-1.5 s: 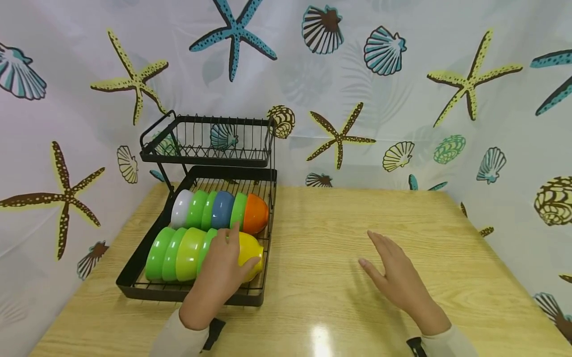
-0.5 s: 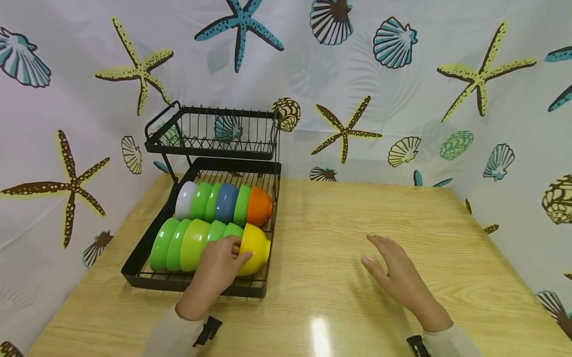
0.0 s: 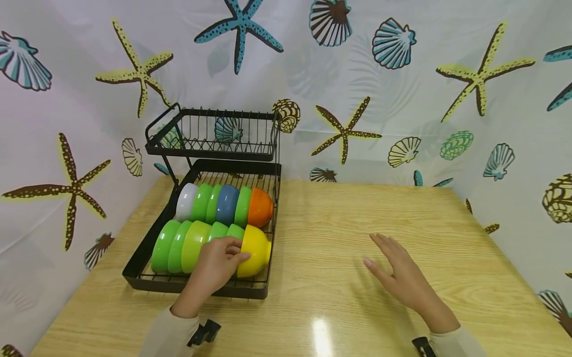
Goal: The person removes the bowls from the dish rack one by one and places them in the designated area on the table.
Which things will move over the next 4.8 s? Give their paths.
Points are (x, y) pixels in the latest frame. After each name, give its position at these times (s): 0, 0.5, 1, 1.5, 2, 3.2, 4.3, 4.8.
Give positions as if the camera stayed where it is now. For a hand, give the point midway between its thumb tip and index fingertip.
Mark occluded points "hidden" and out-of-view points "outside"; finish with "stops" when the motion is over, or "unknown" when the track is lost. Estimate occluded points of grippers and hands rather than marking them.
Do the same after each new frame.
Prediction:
yellow bowl: (256, 251) (255, 250) (251, 247) (252, 242) (270, 237) (325, 275) (326, 278) (324, 269)
left hand: (252, 245) (250, 242) (241, 233) (239, 228) (258, 230) (307, 273) (309, 282) (308, 271)
right hand: (364, 245) (364, 248) (363, 249) (362, 249) (362, 246) (350, 266) (344, 294) (342, 286)

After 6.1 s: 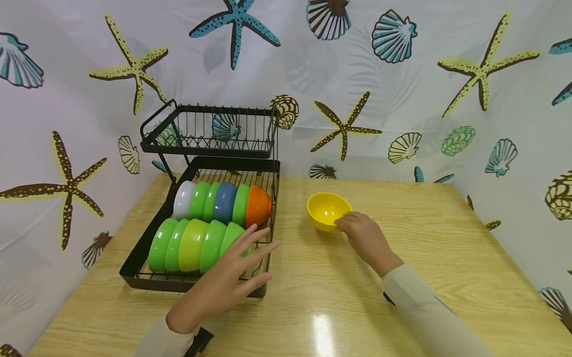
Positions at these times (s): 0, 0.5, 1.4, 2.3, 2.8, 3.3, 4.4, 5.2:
green bowl: (232, 240) (232, 240) (232, 240) (232, 240) (232, 240) (232, 240) (239, 246) (247, 242)
left hand: (279, 254) (276, 255) (273, 257) (258, 239) (248, 234) (246, 239) (236, 246) (238, 242)
right hand: (337, 225) (332, 223) (330, 223) (342, 231) (353, 241) (367, 243) (360, 250) (362, 249)

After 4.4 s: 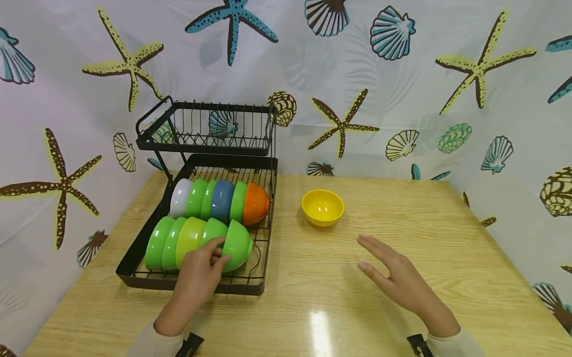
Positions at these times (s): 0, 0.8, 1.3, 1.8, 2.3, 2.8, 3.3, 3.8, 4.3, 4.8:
green bowl: (237, 246) (245, 242) (270, 241) (302, 258) (310, 266) (319, 269) (336, 254) (371, 227) (378, 212) (374, 210)
left hand: (234, 244) (236, 241) (259, 243) (285, 261) (297, 272) (306, 283) (301, 269) (280, 258) (268, 255) (267, 256)
right hand: (358, 248) (360, 247) (353, 246) (339, 259) (328, 271) (333, 283) (348, 270) (372, 243) (378, 227) (375, 223)

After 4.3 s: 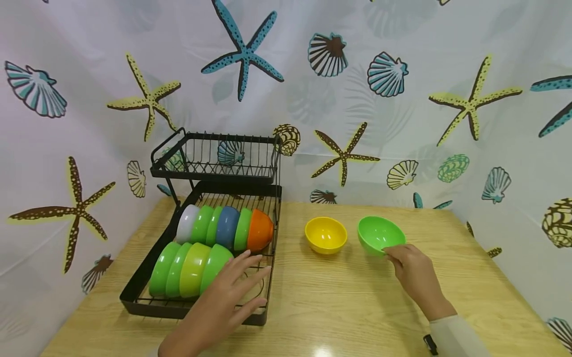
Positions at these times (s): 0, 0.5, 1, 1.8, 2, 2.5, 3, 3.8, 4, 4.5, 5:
left hand: (272, 279) (271, 280) (271, 280) (272, 281) (272, 283) (270, 282) (254, 268) (226, 259) (221, 262) stops
right hand: (382, 252) (379, 249) (376, 250) (375, 252) (375, 251) (374, 249) (372, 253) (370, 268) (370, 270) (370, 274) (370, 276)

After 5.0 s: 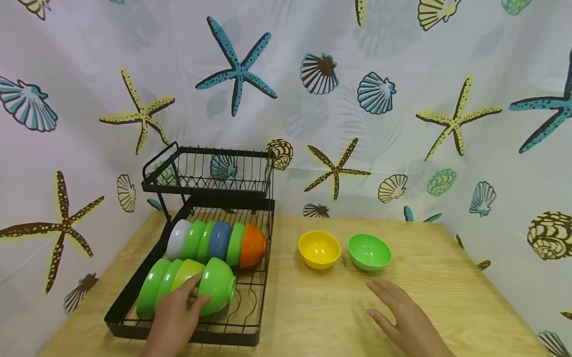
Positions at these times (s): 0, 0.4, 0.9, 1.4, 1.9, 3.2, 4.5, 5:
green bowl: (216, 286) (229, 279) (243, 280) (259, 282) (283, 291) (314, 315) (353, 266) (371, 243)
left hand: (213, 280) (222, 278) (236, 280) (251, 287) (274, 301) (309, 335) (274, 295) (268, 300)
right hand: (364, 289) (362, 290) (360, 292) (357, 290) (347, 295) (330, 330) (363, 283) (374, 256)

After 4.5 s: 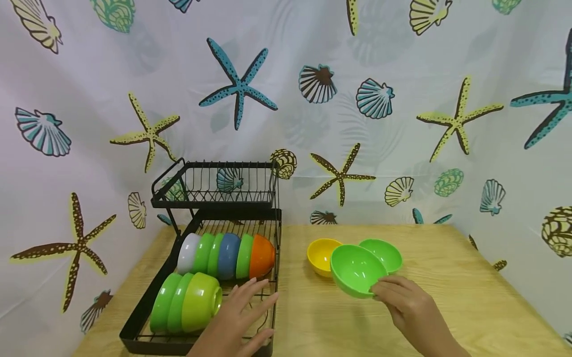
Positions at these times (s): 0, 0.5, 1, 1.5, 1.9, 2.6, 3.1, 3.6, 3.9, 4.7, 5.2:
green bowl: (358, 271) (378, 247) (379, 249) stops
left hand: (282, 304) (277, 309) (274, 311) (275, 313) (274, 314) (271, 305) (230, 275) (213, 278) (207, 281) (200, 287) (200, 287)
right hand: (371, 288) (383, 261) (384, 260) (384, 264) (381, 264) (379, 263) (377, 276) (375, 289) (373, 292) (370, 295) (370, 298)

